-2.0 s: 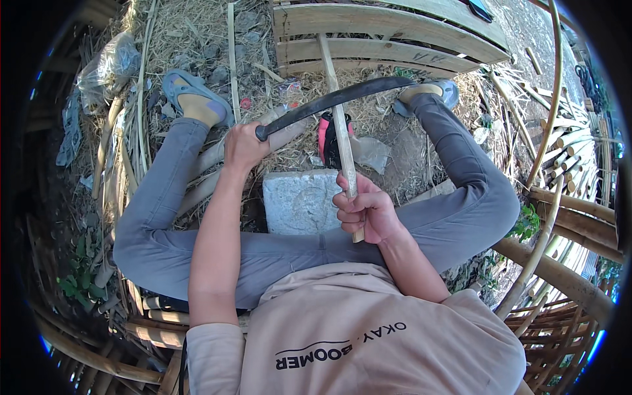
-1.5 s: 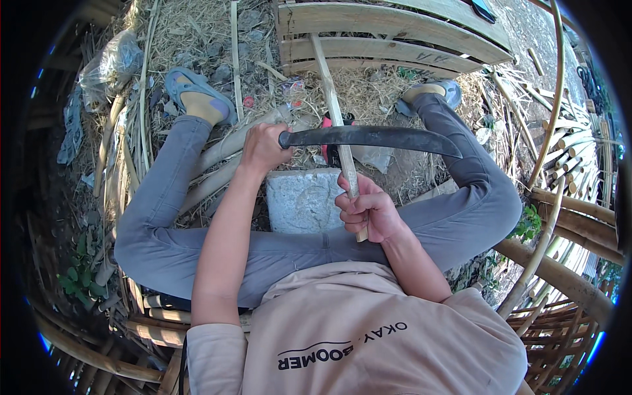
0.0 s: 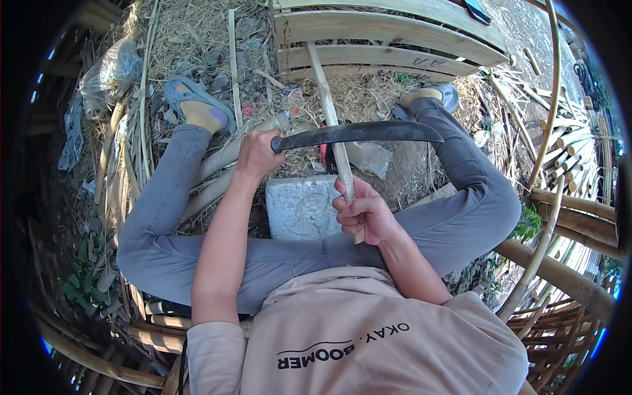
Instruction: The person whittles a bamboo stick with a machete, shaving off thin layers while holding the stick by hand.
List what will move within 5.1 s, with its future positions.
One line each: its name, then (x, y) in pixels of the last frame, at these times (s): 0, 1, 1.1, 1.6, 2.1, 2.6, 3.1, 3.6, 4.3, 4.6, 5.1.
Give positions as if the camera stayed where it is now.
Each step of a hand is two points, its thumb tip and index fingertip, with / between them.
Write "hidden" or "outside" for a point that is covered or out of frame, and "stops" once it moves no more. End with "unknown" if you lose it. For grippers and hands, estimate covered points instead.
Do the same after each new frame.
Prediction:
dark curved machete: (348, 132) (359, 141) (358, 141) (347, 128) (351, 138) (330, 109) (347, 130) (328, 109) (346, 136) (325, 92) (344, 130)
left hand: (281, 146)/(279, 142) (282, 147)/(281, 140) (283, 147)/(282, 139) (276, 145)/(275, 138) (276, 143)/(274, 139) (269, 140)/(265, 140) (278, 145)/(275, 141) (265, 135)/(262, 132) (277, 145)/(274, 135) (267, 132)/(262, 128) (276, 141)/(273, 135)

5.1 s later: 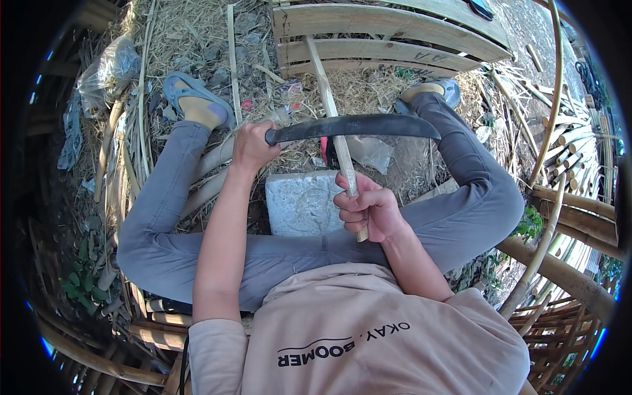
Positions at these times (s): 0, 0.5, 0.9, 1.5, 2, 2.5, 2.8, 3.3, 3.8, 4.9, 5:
dark curved machete: (345, 125) (317, 102) (347, 146) (349, 146) (351, 143) (353, 147) (352, 152) (352, 150) (333, 103) (319, 89) (326, 106)
left hand: (275, 138)/(273, 132) (263, 139)/(259, 137) (279, 153)/(276, 144) (280, 146)/(275, 138) (282, 142)/(278, 134) (281, 145)/(276, 142) (285, 149)/(280, 144) (282, 149)/(280, 139) (279, 144)/(273, 140) (265, 133)/(261, 133) (261, 134)/(257, 134)

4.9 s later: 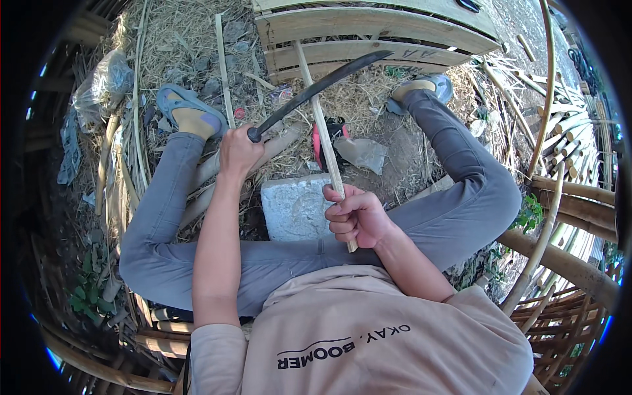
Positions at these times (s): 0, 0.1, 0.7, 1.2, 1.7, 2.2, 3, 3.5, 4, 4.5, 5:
dark curved machete: (310, 92) (319, 109) (325, 110) (339, 121) (339, 123) (347, 139) (338, 134) (334, 130) (332, 123) (339, 126) (340, 123)
left hand: (259, 138)/(255, 139) (255, 140)/(251, 140) (258, 140)/(255, 138) (270, 142)/(267, 139) (269, 143)/(264, 138) (273, 148)/(270, 139) (265, 146)/(260, 141) (262, 141)/(257, 135) (259, 142)/(254, 135) (269, 142)/(263, 138) (268, 140)/(261, 137)
right hand: (339, 212)/(344, 198) (338, 212)/(344, 199) (337, 211)/(343, 197) (342, 210)/(344, 197) (335, 196)/(344, 201) (331, 179)/(343, 200) (330, 183)/(343, 201) stops

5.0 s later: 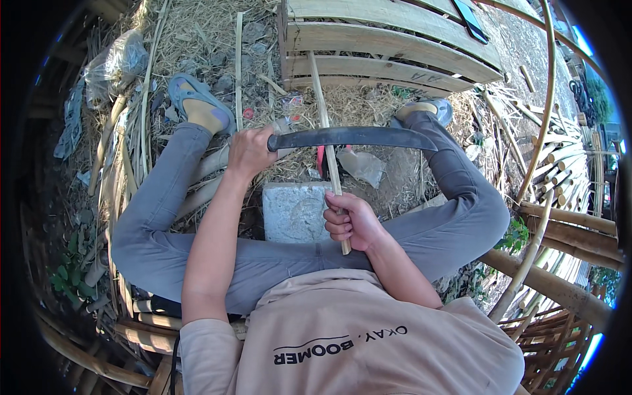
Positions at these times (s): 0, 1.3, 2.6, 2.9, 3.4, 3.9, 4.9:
dark curved machete: (344, 135) (339, 114) (344, 134) (345, 133) (353, 144) (350, 141) (350, 150)

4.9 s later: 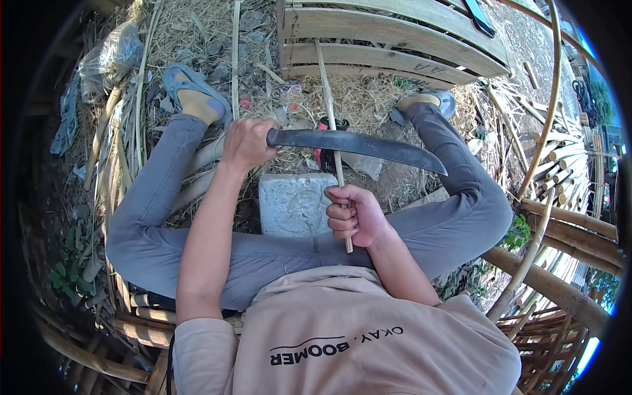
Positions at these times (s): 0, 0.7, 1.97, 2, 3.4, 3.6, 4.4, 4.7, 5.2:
dark curved machete: (350, 141) (345, 135) (332, 106) (335, 108) (357, 155) (356, 157) (333, 152) (312, 117) (340, 142)
left hand: (269, 137)/(266, 132) (271, 136)/(267, 131) (262, 131)/(260, 131) (262, 130)/(259, 130) (281, 164)/(279, 158) (279, 160)/(278, 153) (260, 161)/(257, 157) (248, 145)/(245, 145) (266, 158)/(262, 157)
right hand: (334, 189)/(348, 202) (334, 185)/(346, 199) (333, 188)/(346, 202) (333, 187)/(347, 202) (321, 197)/(336, 195) (321, 206)/(336, 196) (325, 195)/(339, 190) (320, 210)/(335, 197) (320, 207)/(335, 197)

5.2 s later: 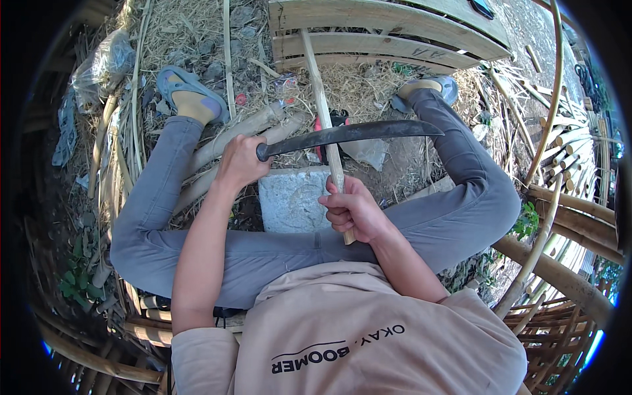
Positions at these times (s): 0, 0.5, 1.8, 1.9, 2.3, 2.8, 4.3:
dark curved machete: (340, 133) (319, 110) (329, 105) (319, 111) (352, 153) (349, 143) (337, 135)
left hand: (265, 154)/(260, 153) (249, 146)/(248, 142) (256, 141)/(251, 136) (250, 137)/(246, 134) (272, 155)/(271, 146) (269, 143)/(264, 136) (264, 146)/(260, 140)

